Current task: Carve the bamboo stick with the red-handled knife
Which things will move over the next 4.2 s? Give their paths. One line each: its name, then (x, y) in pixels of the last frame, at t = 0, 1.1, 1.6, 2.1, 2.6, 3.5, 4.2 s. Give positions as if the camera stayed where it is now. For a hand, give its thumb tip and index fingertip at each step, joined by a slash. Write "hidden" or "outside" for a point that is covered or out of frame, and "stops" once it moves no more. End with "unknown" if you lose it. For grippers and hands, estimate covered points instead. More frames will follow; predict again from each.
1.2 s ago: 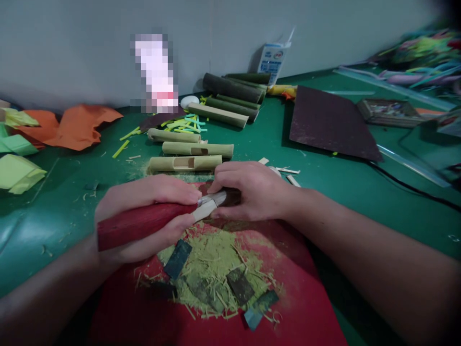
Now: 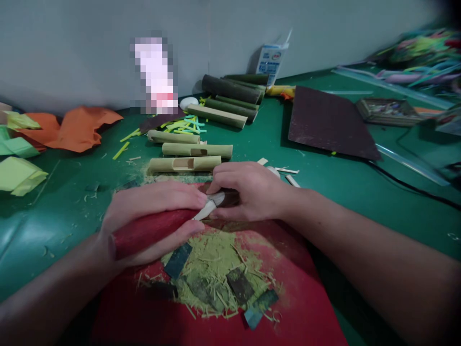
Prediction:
red-handled knife: (161, 225) (131, 231) (160, 214) (148, 223) (128, 230) (160, 210) (162, 213)
left hand: (199, 221)/(210, 209) (168, 213)/(178, 215) (193, 211)/(202, 200) (186, 214)/(196, 215) (169, 216)/(176, 217) (196, 215)/(203, 199) (195, 210)/(203, 201)

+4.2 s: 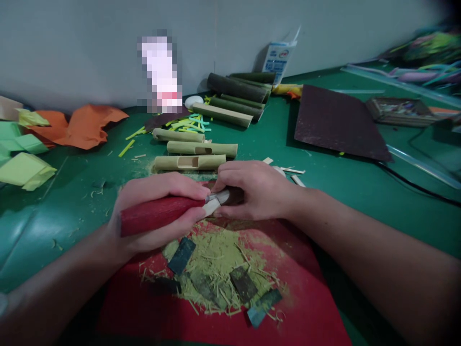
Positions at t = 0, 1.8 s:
red-handled knife: (167, 210) (175, 255)
left hand: (200, 207)/(208, 198) (209, 237)/(216, 227)

